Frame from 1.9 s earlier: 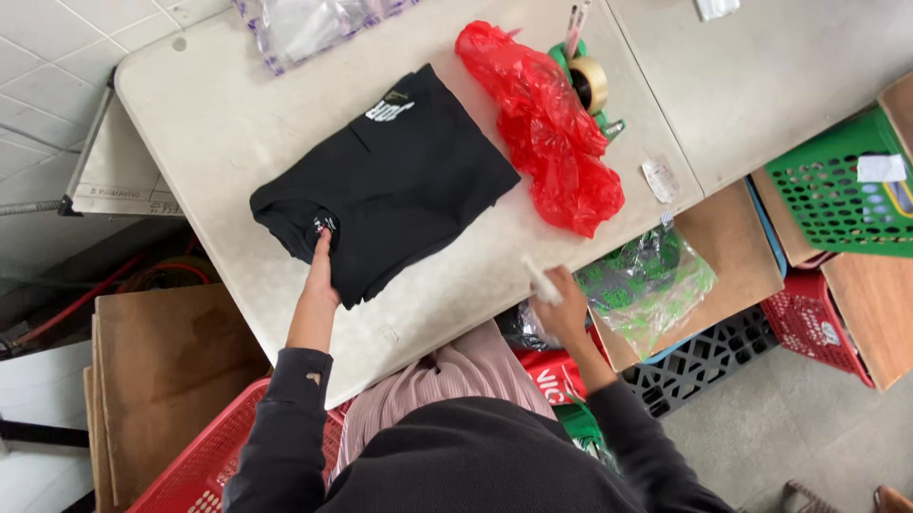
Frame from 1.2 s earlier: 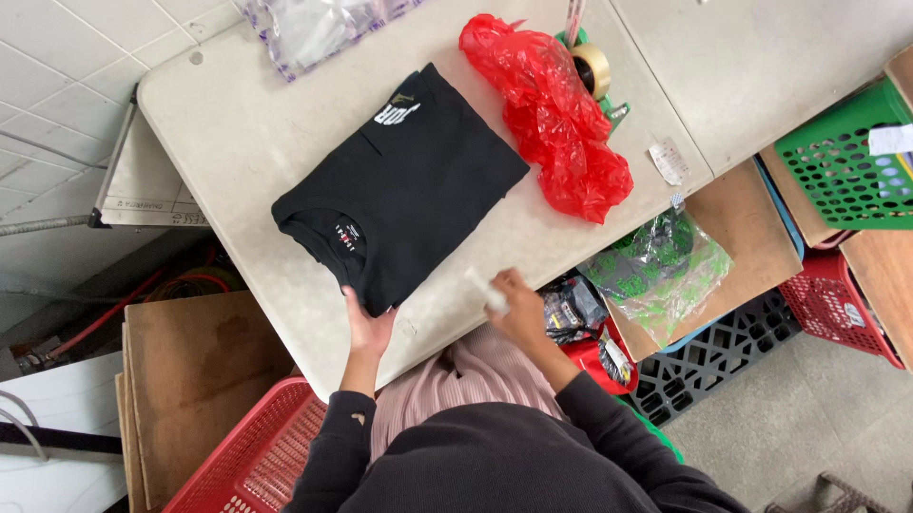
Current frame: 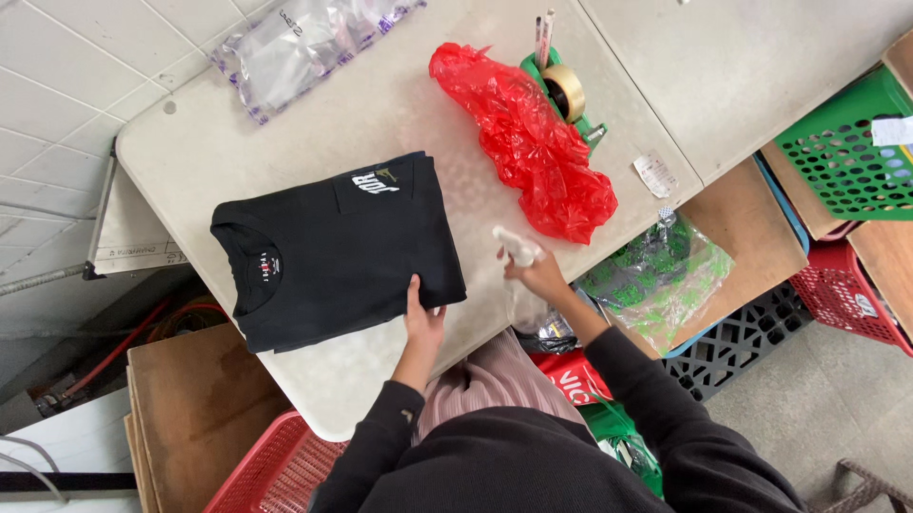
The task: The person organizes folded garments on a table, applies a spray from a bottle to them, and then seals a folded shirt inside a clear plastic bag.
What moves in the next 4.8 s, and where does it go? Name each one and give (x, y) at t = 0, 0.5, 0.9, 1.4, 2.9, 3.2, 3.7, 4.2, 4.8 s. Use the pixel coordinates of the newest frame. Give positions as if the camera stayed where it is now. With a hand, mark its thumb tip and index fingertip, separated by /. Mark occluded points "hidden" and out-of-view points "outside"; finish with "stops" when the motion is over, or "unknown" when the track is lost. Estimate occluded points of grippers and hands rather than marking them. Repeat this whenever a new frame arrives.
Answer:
stack of folded clothes with black T-shirt: (340, 251) (305, 288) (308, 297) (313, 305) (376, 260) (359, 244) stops
clear spray bottle with white trigger: (522, 271) (474, 288) (451, 262) (448, 214) (419, 161) stops
clear ballpoint pen: (539, 38) (539, 38) (539, 38) (539, 38) hidden (521, 3) (351, 118) outside outside
left hand: (414, 270)/(415, 291) (290, 355)/(290, 373) (238, 393)/(281, 387) (328, 371)/(345, 382) (318, 203)/(311, 171) (295, 178)/(260, 146) (320, 174)/(337, 194) (255, 254)/(265, 270) (164, 171)/(158, 190)
right hand: (505, 278)/(505, 265) (489, 295)/(478, 276) (458, 263)/(447, 249) (449, 227)/(431, 211) (538, 49)/(544, 23) outside (313, 147)/(327, 161) outside outside

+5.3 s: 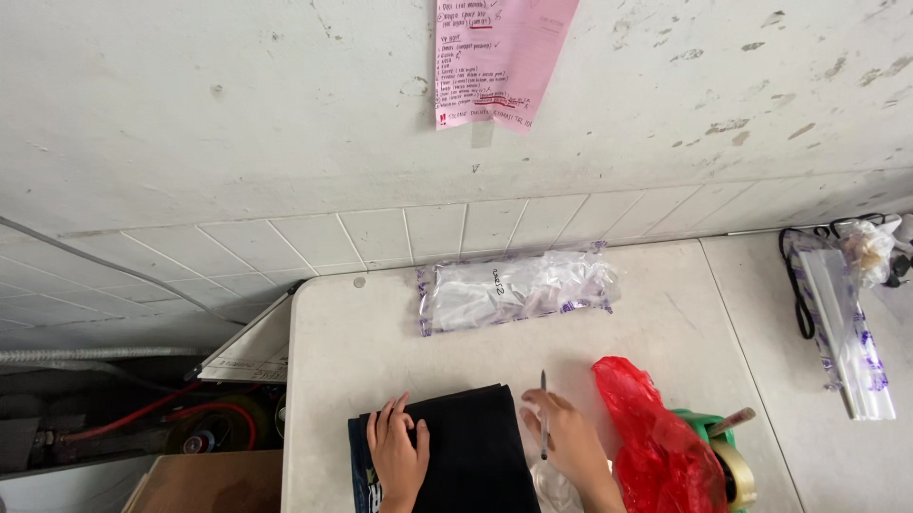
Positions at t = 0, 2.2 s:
clear ballpoint pen: (544, 415) outside
left hand: (422, 418)/(413, 411) outside
right hand: (525, 413)/(525, 399) outside

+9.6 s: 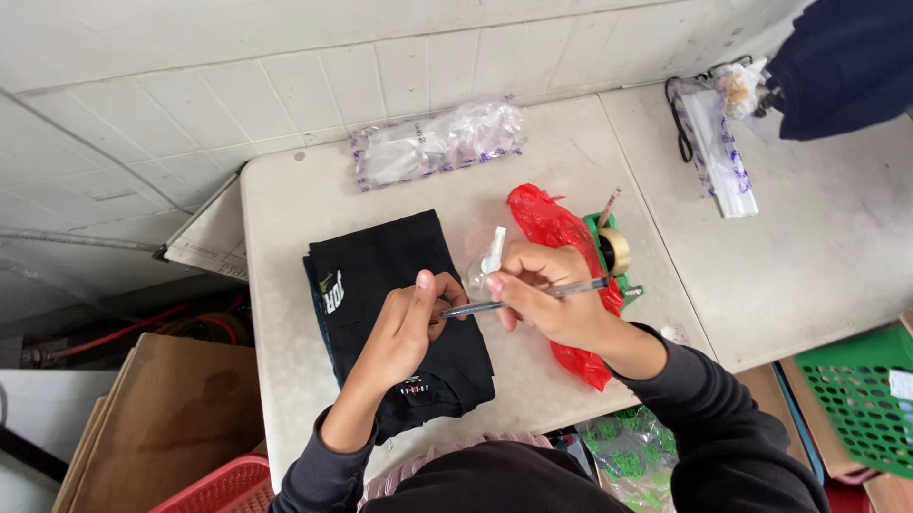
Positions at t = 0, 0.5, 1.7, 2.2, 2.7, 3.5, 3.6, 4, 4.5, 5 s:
clear ballpoint pen: (525, 296) (522, 312) (602, 206) stops
wide purple-edged pack of plastic bags: (437, 144) (437, 144) (437, 144) (409, 157) (425, 162) (484, 151) (475, 159) (484, 147) (439, 166) (439, 166)
narrow pack of folded plastic bags: (716, 150) (716, 150) (716, 150) (716, 150) (716, 150) (716, 152) (704, 152) (698, 158) (559, 150) (555, 166)
left hand: (420, 271)/(461, 322) (474, 264)/(494, 315) (421, 247)/(417, 238) (437, 246)/(419, 217) (464, 204)/(454, 149) (501, 144)/(503, 123) (482, 151)/(482, 132) (490, 151)/(494, 141) (566, 161)/(553, 122) (581, 168)/(556, 143)
right hand: (491, 278)/(500, 302) (495, 283)/(501, 304) (529, 140)/(538, 127) (476, 171)/(483, 163) (498, 197)/(503, 180) (700, 193)/(744, 172) (705, 188)/(747, 167) (702, 160)/(695, 171) (580, 150)/(585, 136) (570, 182)/(566, 187)

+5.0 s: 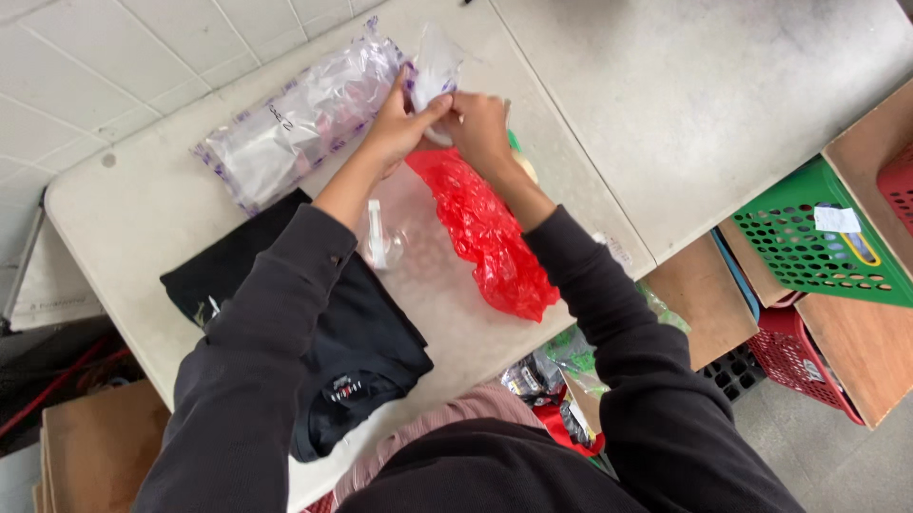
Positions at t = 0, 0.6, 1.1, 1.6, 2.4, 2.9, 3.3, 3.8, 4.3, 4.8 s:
narrow pack of folded plastic bags: (432, 83) (435, 108) (437, 82) (425, 73) (392, 84) (414, 142) (387, 148) stops
single clear plastic bag: hidden hidden hidden hidden (427, 37) (465, 85) (361, 256) (313, 404) (281, 449) outside
left hand: (448, 95)/(413, 61) (440, 123)/(412, 85) (437, 104)/(424, 47) (423, 104)/(410, 69) (384, 116)/(376, 99) (315, 169)/(333, 95) (79, 208)/(250, 168) outside outside outside
right hand: (444, 112)/(440, 120) (452, 130)/(448, 129) (453, 97)/(463, 89) (446, 93)/(450, 73) outside outside outside (563, 171)/(565, 217) (480, 286)/(477, 278) outside/(239, 498)

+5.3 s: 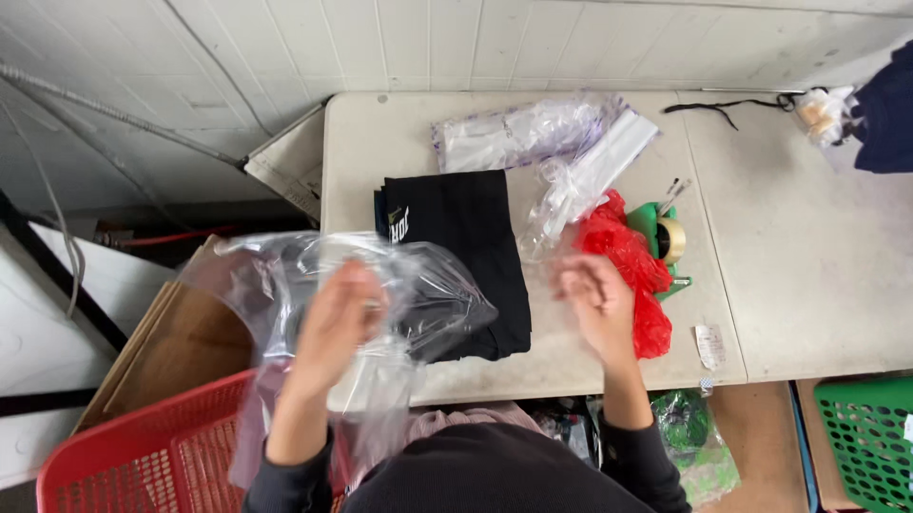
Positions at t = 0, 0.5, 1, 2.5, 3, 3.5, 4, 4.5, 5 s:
clear spray bottle with white trigger: (557, 222) (557, 222) (557, 222) (557, 222) (557, 222) (557, 222) (547, 221) (515, 215) (516, 209)
single clear plastic bag: (349, 321) (360, 233) (452, 268) (448, 270) (452, 244) (461, 229) (432, 175) (418, 152) (385, 165)
left hand: (359, 267)/(372, 291) (400, 293)/(401, 287) (360, 253)/(389, 258) (376, 269)/(379, 248) (366, 228)/(374, 241) (418, 235)/(410, 206) (417, 204)/(406, 131) (435, 190)/(441, 123) (453, 192)/(454, 124)
right hand: (556, 279)/(559, 257) (473, 253)/(490, 267) (537, 283)/(513, 291) (532, 292)/(515, 283) (566, 259)/(553, 254) (511, 252)/(526, 210) (533, 220)/(556, 195) (495, 219)/(498, 194) (497, 210)/(505, 180)

